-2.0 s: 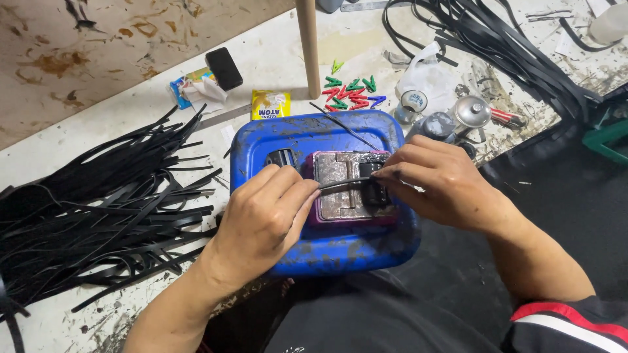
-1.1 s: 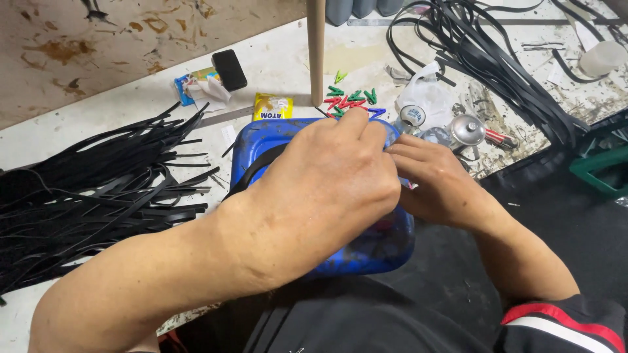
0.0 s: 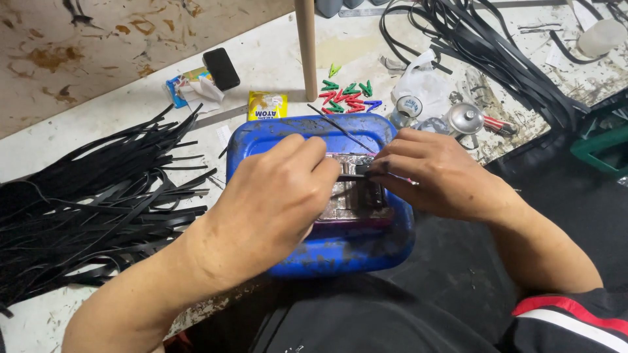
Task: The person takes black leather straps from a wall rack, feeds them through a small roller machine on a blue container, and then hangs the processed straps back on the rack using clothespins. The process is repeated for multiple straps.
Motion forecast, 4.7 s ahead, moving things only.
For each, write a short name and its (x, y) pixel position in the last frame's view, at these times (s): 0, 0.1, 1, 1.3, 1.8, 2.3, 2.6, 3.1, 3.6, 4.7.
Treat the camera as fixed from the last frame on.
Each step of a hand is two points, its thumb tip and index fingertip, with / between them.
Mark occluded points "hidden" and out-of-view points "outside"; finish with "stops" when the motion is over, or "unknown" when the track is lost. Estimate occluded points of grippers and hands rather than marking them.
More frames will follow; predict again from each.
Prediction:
black leather strap: (351, 177) (342, 179) (362, 179) (371, 179) (373, 180) (375, 182) (368, 185) (370, 186) (378, 184) (368, 185)
left hand: (307, 183)/(317, 192) (304, 183)/(304, 193) (350, 184)/(337, 186) (349, 186)/(341, 189) (345, 188)/(341, 189) (347, 189)/(343, 191) (350, 190)/(346, 191) stops
right hand: (373, 177)/(376, 173) (369, 178)/(373, 173) (378, 181)/(381, 175) (393, 177)/(394, 176) (398, 177)/(400, 179) (394, 182)/(401, 183) (386, 181)/(389, 185) (390, 182)/(390, 183) (400, 187)/(404, 183) (387, 184)/(391, 181)

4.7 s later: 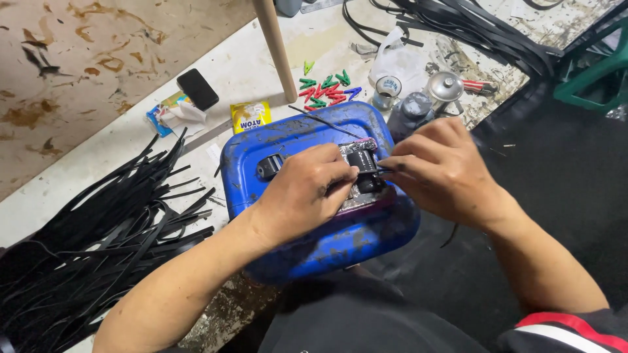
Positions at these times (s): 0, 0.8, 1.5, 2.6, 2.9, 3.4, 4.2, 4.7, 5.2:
black leather strap: (369, 172) (378, 168) (371, 172) (378, 168) stops
left hand: (352, 179)/(350, 180) (354, 178)/(352, 178) (355, 177)/(351, 180) (355, 176)/(355, 176) (355, 177)/(354, 176) (355, 176)/(357, 174) stops
right hand: (387, 167)/(390, 163) (399, 163)/(402, 164) (391, 164)/(396, 168) (397, 167)/(401, 164) (399, 168)/(406, 167) (404, 165)/(406, 163) (396, 166)/(398, 167) (397, 170)/(405, 169) (394, 167)/(405, 167)

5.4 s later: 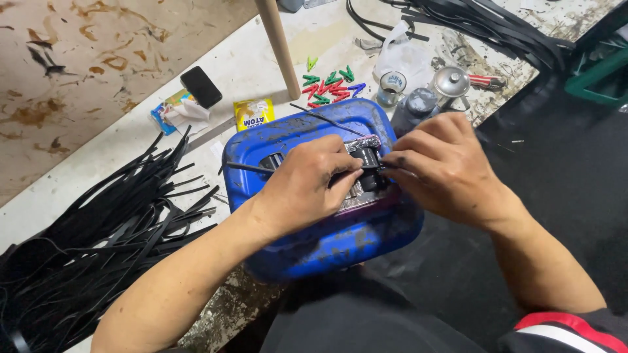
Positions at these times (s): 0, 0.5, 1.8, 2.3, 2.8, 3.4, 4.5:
black leather strap: (373, 167) (369, 166) (371, 164) (360, 163) (368, 162) (399, 154) (416, 152)
left hand: (360, 172)/(361, 170) (359, 172)/(363, 167) (359, 171)/(364, 164) (346, 169)/(350, 157) (346, 170)/(356, 165) (370, 160)/(369, 165) (386, 152)/(383, 153)
right hand: (384, 164)/(391, 160) (382, 160)/(388, 159) (383, 158)/(386, 158) (372, 156)/(378, 157) (381, 151)/(388, 156) (415, 146)/(428, 150) (447, 132)/(461, 161)

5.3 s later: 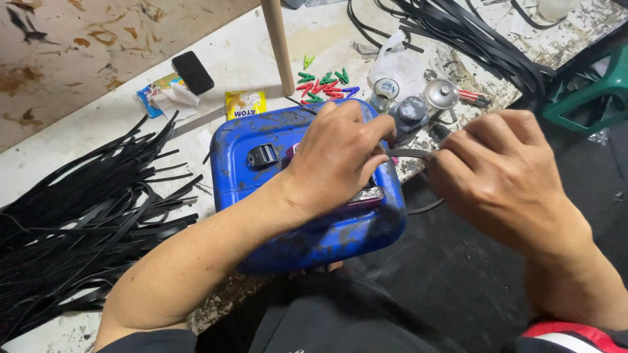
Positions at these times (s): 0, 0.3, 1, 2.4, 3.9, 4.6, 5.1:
black leather strap: (410, 154) (431, 157) (347, 351) outside outside outside outside
thin black stick: (302, 105) (302, 105) (302, 105) hidden (297, 100) (326, 103) (332, 92)
left hand: (387, 160)/(385, 140) (404, 174)/(395, 165) outside outside outside outside outside
right hand: (438, 142)/(457, 173) (452, 164)/(473, 178) outside outside (320, 115)/(333, 103) (365, 91)/(365, 91) (373, 80)/(372, 82)

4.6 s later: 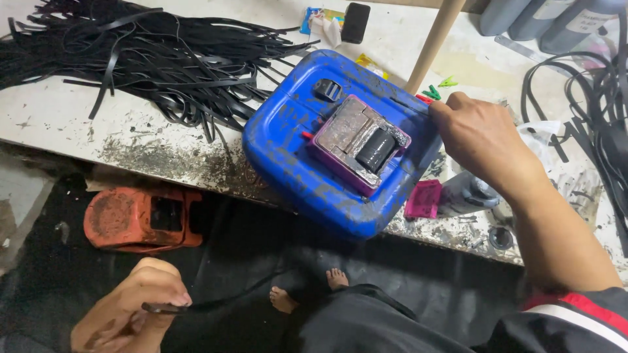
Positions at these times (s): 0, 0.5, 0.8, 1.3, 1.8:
black leather strap: (231, 296) (229, 297) (230, 297) (228, 304) (218, 312)
thin black stick: (410, 106) (424, 104) (428, 113) (418, 146) (421, 152)
left hand: (166, 303)/(187, 302) (148, 317)/(186, 305) (167, 305)/(185, 304) (163, 290)/(179, 302) (154, 303)/(169, 312)
right hand: (446, 118)/(447, 119) (463, 116)/(463, 120) (461, 134)/(463, 134) (447, 166)/(444, 161) (453, 168)/(452, 165)

